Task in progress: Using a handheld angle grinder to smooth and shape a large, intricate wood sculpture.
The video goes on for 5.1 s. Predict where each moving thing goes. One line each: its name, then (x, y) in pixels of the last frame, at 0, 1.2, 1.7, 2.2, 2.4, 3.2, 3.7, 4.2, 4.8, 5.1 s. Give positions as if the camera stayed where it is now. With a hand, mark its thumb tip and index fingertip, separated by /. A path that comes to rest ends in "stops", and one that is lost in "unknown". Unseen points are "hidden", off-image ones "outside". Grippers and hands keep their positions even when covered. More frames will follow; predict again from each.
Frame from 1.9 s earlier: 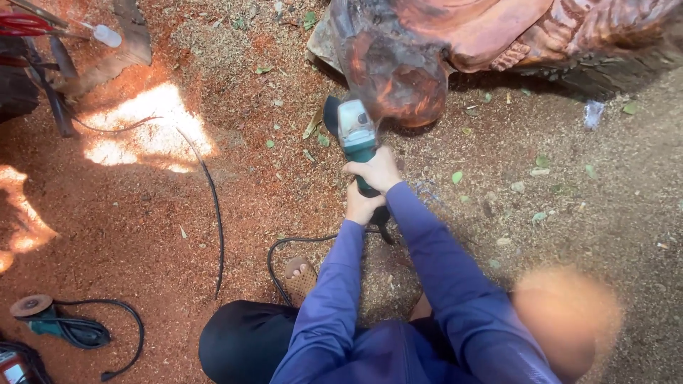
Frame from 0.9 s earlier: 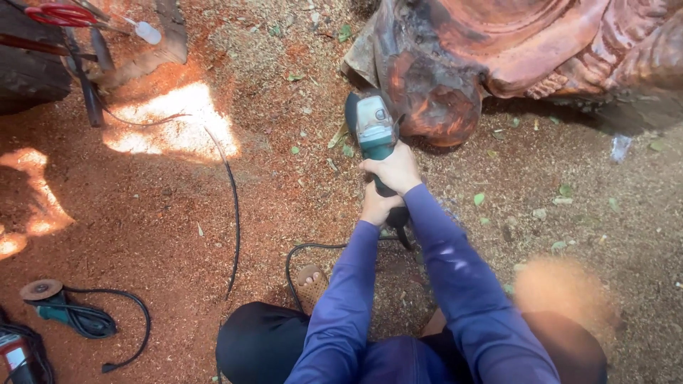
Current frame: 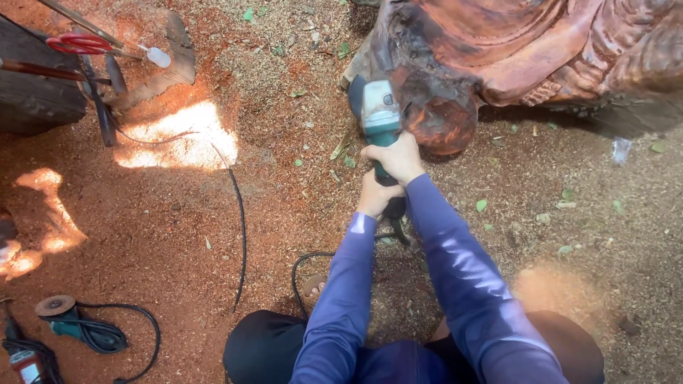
teal and silver corded angle grinder: (382, 132) (377, 129) (376, 126) (379, 125) (392, 121) (391, 135) (384, 150) (387, 159) (378, 167) (383, 166)
left hand: (411, 194)/(400, 176) (409, 187)/(398, 167) (405, 185)/(395, 168) (405, 185)/(395, 169) (407, 183)/(398, 166) (418, 193)/(408, 178) (412, 204)/(401, 186) (414, 212)/(403, 196) (407, 216)/(395, 199) (406, 218)/(394, 201)
right hand: (363, 155)/(374, 140) (358, 151)/(369, 137) (357, 148)/(367, 135) (359, 145)/(369, 132) (367, 138)/(379, 131) (377, 154)/(385, 138) (381, 167)/(386, 150) (374, 175)/(385, 163) (363, 184)/(371, 173) (363, 183)/(375, 173)

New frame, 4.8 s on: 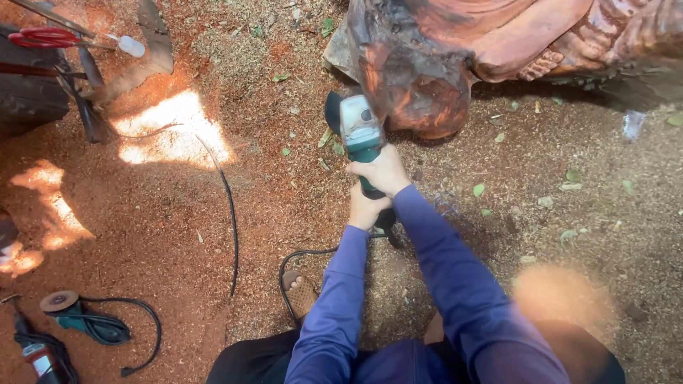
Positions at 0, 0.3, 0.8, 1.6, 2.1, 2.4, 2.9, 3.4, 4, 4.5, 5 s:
teal and silver corded angle grinder: (364, 149) (369, 147) (371, 152) (362, 163) (366, 171) (368, 172) stops
left hand: (397, 199)/(384, 182) (395, 202)/(383, 184) (399, 206)/(386, 186) (396, 212)/(383, 192) (398, 216)/(385, 198) stops
right hand: (348, 168)/(356, 156) (347, 166)/(361, 155) (351, 172)/(363, 158) (345, 182)/(358, 169) (350, 189)/(360, 175) (350, 189)/(361, 175) stops

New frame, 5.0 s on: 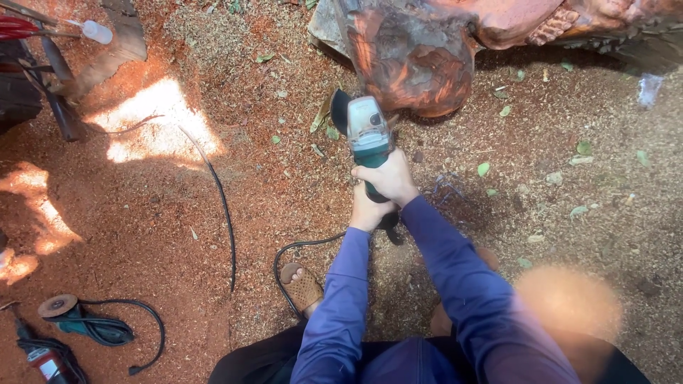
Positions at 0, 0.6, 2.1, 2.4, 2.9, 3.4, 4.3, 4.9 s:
teal and silver corded angle grinder: (370, 153) (373, 152) (381, 155) (381, 155) (381, 156) (381, 159) (385, 160) (394, 158)
left hand: (401, 204)/(389, 185) (402, 205)/(389, 186) (413, 201)/(396, 184) (414, 202)/(396, 185) (412, 203)/(397, 186) (413, 206)/(399, 189) stops
right hand: (351, 174)/(361, 156) (355, 174)/(365, 158) (353, 175)/(365, 156) (356, 176)/(367, 161) (353, 178)/(368, 160) (359, 181)/(370, 167) (362, 181)/(374, 167) (367, 178)/(380, 157)

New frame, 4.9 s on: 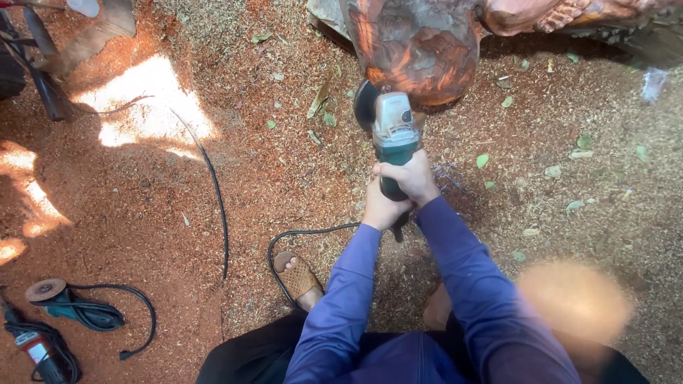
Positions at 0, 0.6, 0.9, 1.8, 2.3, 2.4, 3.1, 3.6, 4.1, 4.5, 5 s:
teal and silver corded angle grinder: (396, 150) (430, 158) (388, 163) (395, 161) (401, 156) (402, 157) (425, 151) (364, 150) (371, 143) (370, 141) (370, 135)
left hand: (416, 204)/(402, 184) (436, 214)/(420, 187) (410, 210)/(396, 191) (414, 210)/(400, 190) (417, 207)/(404, 186) (420, 208)/(406, 186) (429, 209)/(414, 182) (407, 204)/(396, 184) (407, 201)/(398, 181) (407, 200)/(397, 179) (406, 195)/(395, 173)
right hand: (368, 171)/(382, 149) (393, 173)/(409, 156) (363, 183)/(375, 163) (370, 184)/(380, 162) (378, 178)/(388, 156) (379, 177)/(389, 154) (388, 173)/(405, 150) (345, 177)/(366, 151) (349, 169)/(369, 150) (349, 167)/(367, 149) (348, 162)/(366, 144)

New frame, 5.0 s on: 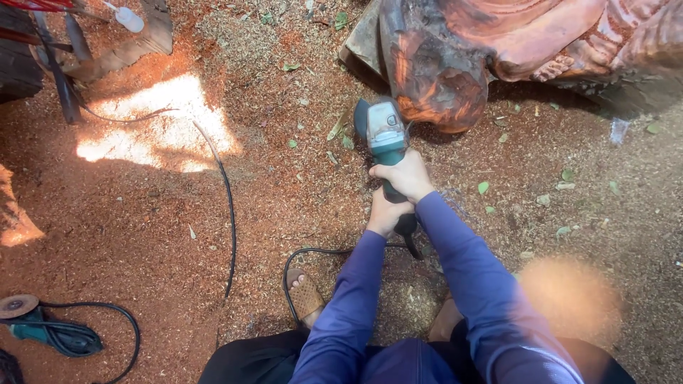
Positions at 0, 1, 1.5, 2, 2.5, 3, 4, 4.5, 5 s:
teal and silver corded angle grinder: (388, 153) (389, 150) (391, 151) (391, 149) (395, 148) (427, 154) (378, 147) stops
left hand: (419, 208)/(408, 188) (421, 207)/(409, 186) (421, 207)/(409, 187) (420, 207)/(407, 188) (421, 205)/(408, 185) (438, 212)/(424, 189) (407, 205)/(398, 184) stops
right hand: (368, 175)/(383, 161) (368, 172)/(383, 161) (369, 172)/(384, 159) (370, 171)/(384, 158) (375, 169)/(387, 155) (398, 171)/(413, 156) (355, 166)/(372, 152) stops

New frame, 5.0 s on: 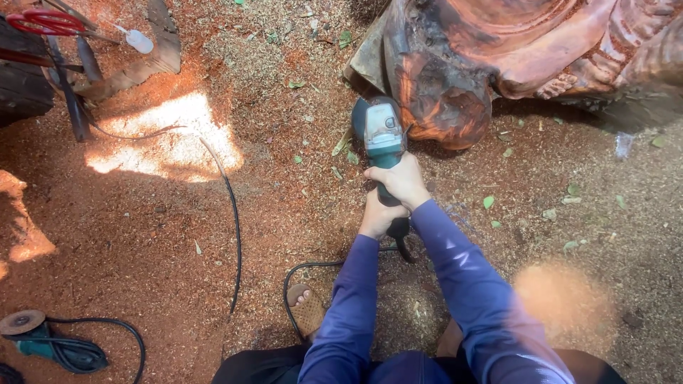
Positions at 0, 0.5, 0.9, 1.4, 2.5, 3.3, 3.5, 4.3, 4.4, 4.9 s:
teal and silver corded angle grinder: (384, 156) (386, 157) (385, 157) (386, 157) (387, 157) (399, 154) (405, 164) (399, 162) (403, 161) (418, 155)
left hand: (414, 211)/(403, 192) (413, 212)/(402, 193) (411, 212)/(401, 192) (412, 212)/(401, 193) (413, 211)/(400, 191) (414, 213)/(402, 193) (419, 221)/(405, 200) (422, 217)/(407, 199) (424, 216)/(408, 199) (446, 204)/(429, 191)
right hand: (361, 176)/(378, 162) (363, 176)/(378, 163) (361, 176)/(377, 163) (361, 177)/(377, 164) (365, 175)/(377, 165) (376, 171)/(388, 155) (382, 180)/(393, 163) (389, 176)/(393, 169) (395, 175)/(399, 167) (408, 170)/(412, 163)

